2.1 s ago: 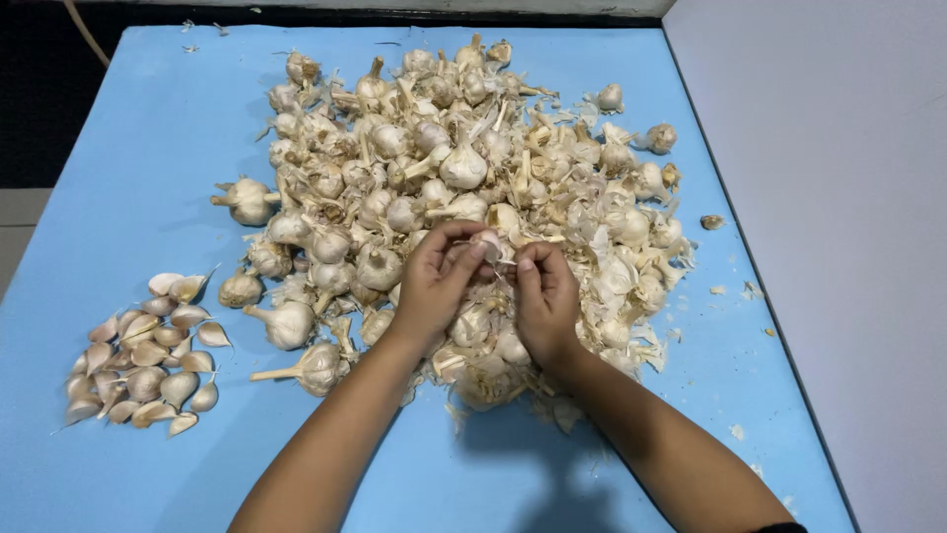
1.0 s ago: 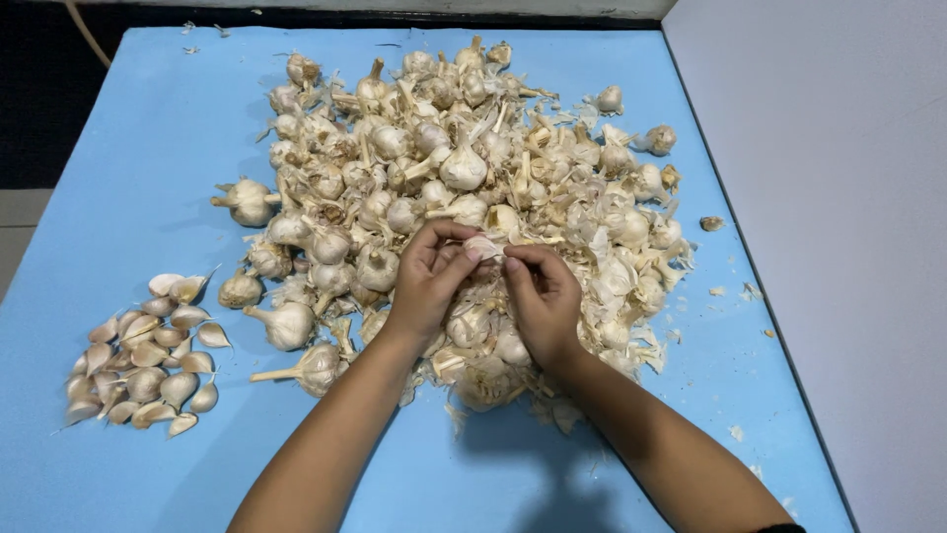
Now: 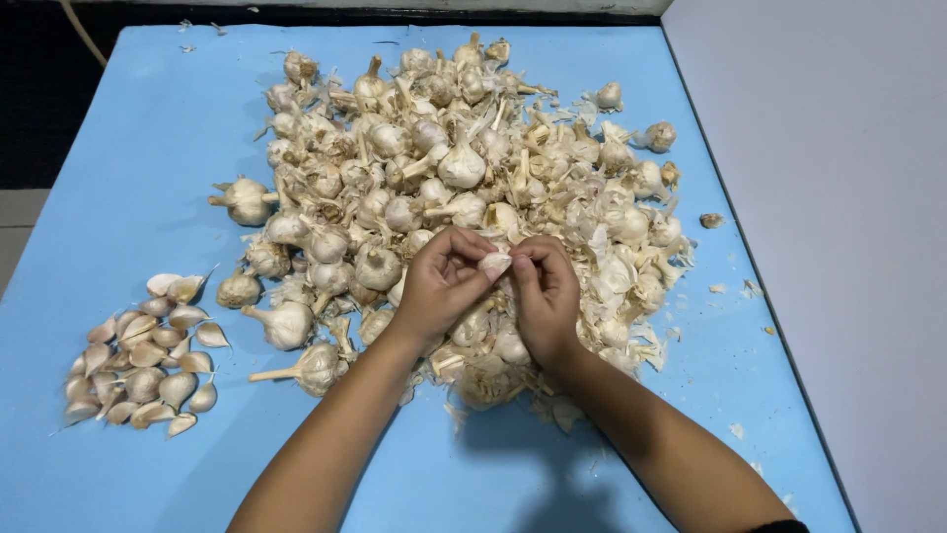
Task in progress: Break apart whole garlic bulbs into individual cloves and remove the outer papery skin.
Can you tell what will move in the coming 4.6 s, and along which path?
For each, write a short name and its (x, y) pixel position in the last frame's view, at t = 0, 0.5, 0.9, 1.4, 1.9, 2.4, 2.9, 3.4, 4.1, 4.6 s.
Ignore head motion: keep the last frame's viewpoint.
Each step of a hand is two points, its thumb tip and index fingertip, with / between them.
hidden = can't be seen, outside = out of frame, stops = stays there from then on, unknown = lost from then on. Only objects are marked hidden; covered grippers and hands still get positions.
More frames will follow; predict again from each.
left hand: (496, 270)/(479, 257) (496, 273)/(484, 261) (497, 270)/(486, 256) (494, 263)/(489, 248) (485, 255)/(477, 243) (480, 249)/(483, 248) (495, 259)/(494, 243) (504, 267)/(501, 233) (505, 270)/(505, 233) (498, 260)/(504, 225)
right hand: (519, 255)/(511, 253) (507, 260)/(505, 257) (514, 264)/(505, 258) (508, 264)/(503, 264) (506, 264)/(494, 259) (522, 257)/(501, 271) (519, 261)/(519, 234) (510, 266)/(504, 249) (523, 256)/(513, 266) (508, 265)/(507, 265)

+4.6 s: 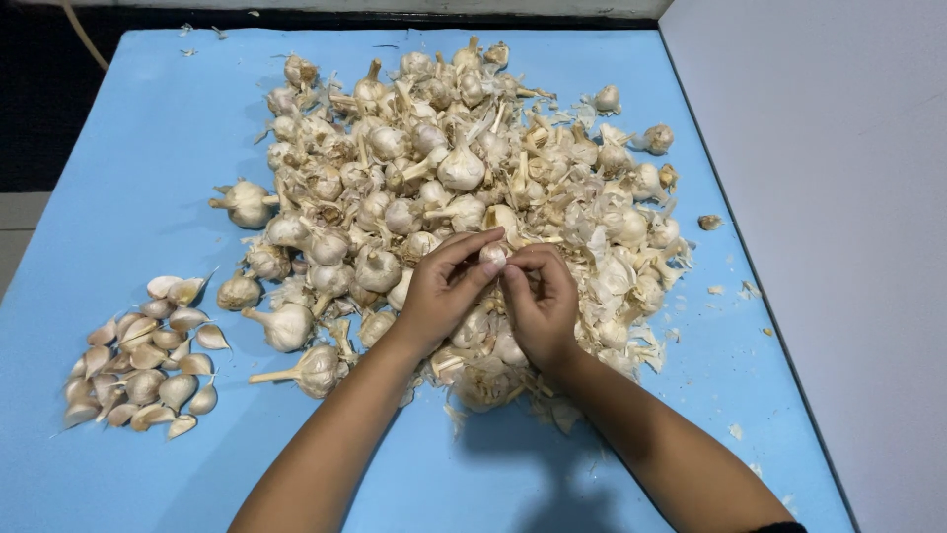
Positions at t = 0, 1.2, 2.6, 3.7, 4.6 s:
pale pink garlic clove: (493, 256) (481, 256) (500, 254) (502, 261) (518, 258)
left hand: (497, 262)/(502, 227) (491, 261)/(477, 243) (501, 271)/(496, 240) (503, 280)/(500, 246) (497, 265)/(499, 263)
right hand: (507, 266)/(506, 267) (489, 278)/(493, 254) (515, 261)/(509, 238) (509, 269)/(502, 244) (540, 255)/(529, 234)

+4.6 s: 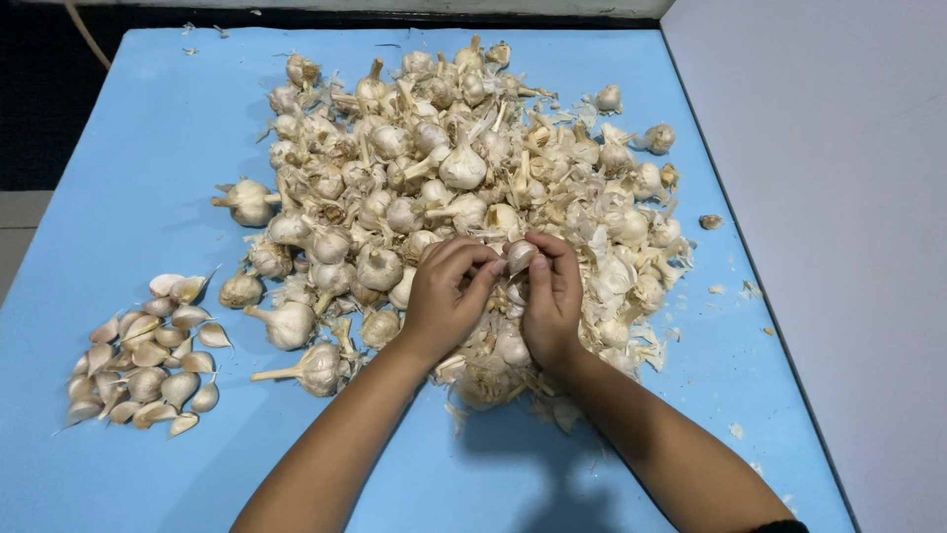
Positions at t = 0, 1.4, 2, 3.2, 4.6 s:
right hand: (542, 254)/(531, 233) (527, 264)/(518, 244) (518, 264)/(516, 244) (524, 257)/(504, 237) (527, 254)/(514, 233)

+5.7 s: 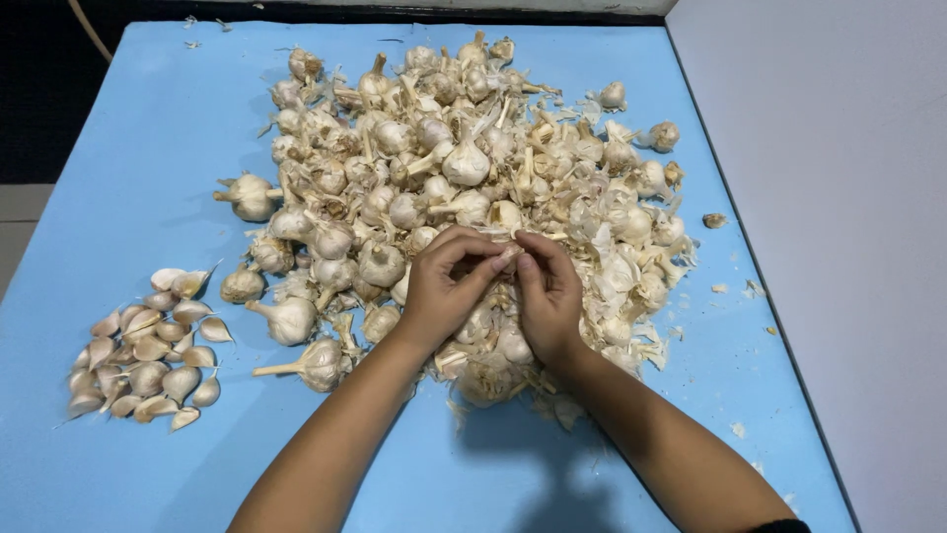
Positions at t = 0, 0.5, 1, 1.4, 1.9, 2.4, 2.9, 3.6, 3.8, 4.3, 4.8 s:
pale pink garlic clove: (511, 256) (510, 257) (512, 257) (500, 252) (496, 248) (274, 214) (132, 287) (141, 292) stops
left hand: (505, 260)/(503, 252) (509, 267)/(502, 256) (511, 266)/(506, 252) (514, 266)/(498, 242) (499, 266)/(500, 235) (286, 212)/(288, 198) (130, 281)/(146, 270) (424, 266)/(421, 239) (495, 311)/(502, 295) (524, 264)/(523, 249) (505, 246)/(511, 234)
right hand: (524, 257)/(520, 234) (515, 263)/(510, 236) (518, 264)/(512, 238) (504, 267)/(523, 233) (500, 266)/(506, 243) (459, 297)/(450, 289) (458, 296)/(449, 293) (517, 273)/(509, 261) (567, 280)/(559, 279) (592, 271)/(583, 262) (557, 273)/(558, 241)

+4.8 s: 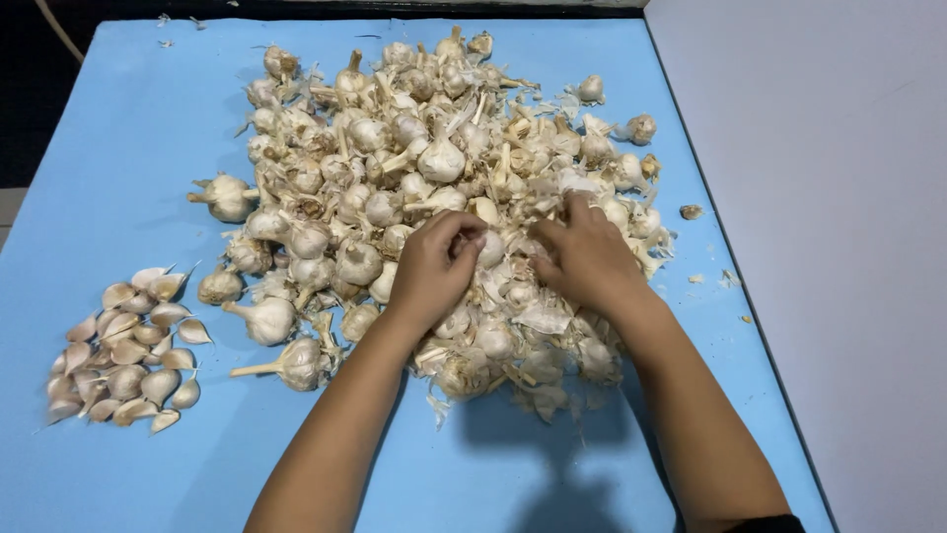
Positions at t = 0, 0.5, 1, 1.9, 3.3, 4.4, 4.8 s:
ivory garlic clove: hidden hidden hidden (508, 225) (494, 243) (498, 234) (496, 232)
ivory garlic clove: hidden hidden hidden (523, 224) (515, 242) (510, 229) (508, 235)
left hand: (481, 241)/(486, 230) (475, 239)/(479, 224) (482, 241)/(485, 229) (488, 239)/(491, 218) (486, 236)/(481, 218) (502, 255)/(496, 221) (469, 244)/(437, 165)
right hand: (534, 266)/(536, 235) (608, 234)/(595, 221) (517, 278)/(514, 265) (529, 228)/(516, 202) (525, 244)/(506, 207) (515, 242)/(505, 206) (500, 250)/(504, 215)

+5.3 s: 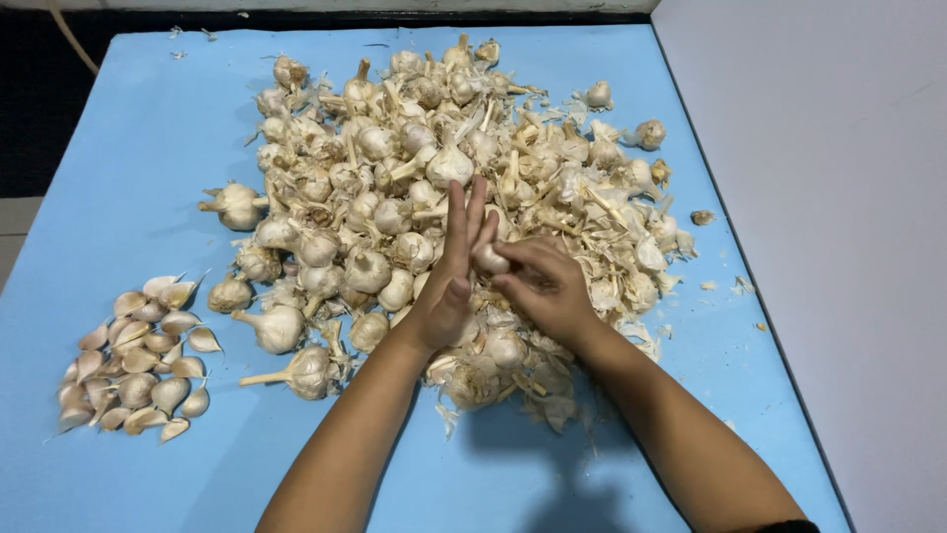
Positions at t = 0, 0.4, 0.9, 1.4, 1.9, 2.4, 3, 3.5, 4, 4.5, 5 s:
ivory garlic clove: (488, 258) (501, 243) (519, 240) (516, 243) (507, 244) (493, 239) (501, 244) stops
ivory garlic clove: (500, 262) (510, 247) (528, 242) (525, 244) (520, 244) (524, 230) (532, 248) (536, 252) (539, 256) (557, 245) (554, 258)
left hand: (459, 281)/(458, 179) (475, 270)/(458, 179) (490, 286)/(465, 176) (493, 269)/(485, 188) (515, 263)/(509, 236) (489, 244)/(499, 217) (500, 253)/(506, 225) (494, 247)/(502, 223) (496, 245)/(504, 225) (503, 255)/(508, 227) (508, 261)/(496, 219)
right hand: (494, 282)/(499, 248) (500, 263)/(504, 236) (515, 250)/(525, 228) (509, 254)/(521, 226) (515, 255)/(516, 222) (540, 239)/(529, 205) (510, 251)/(512, 241) (516, 250)/(511, 244) (513, 250)/(515, 248) (533, 236)/(534, 230) (529, 242)/(520, 233)

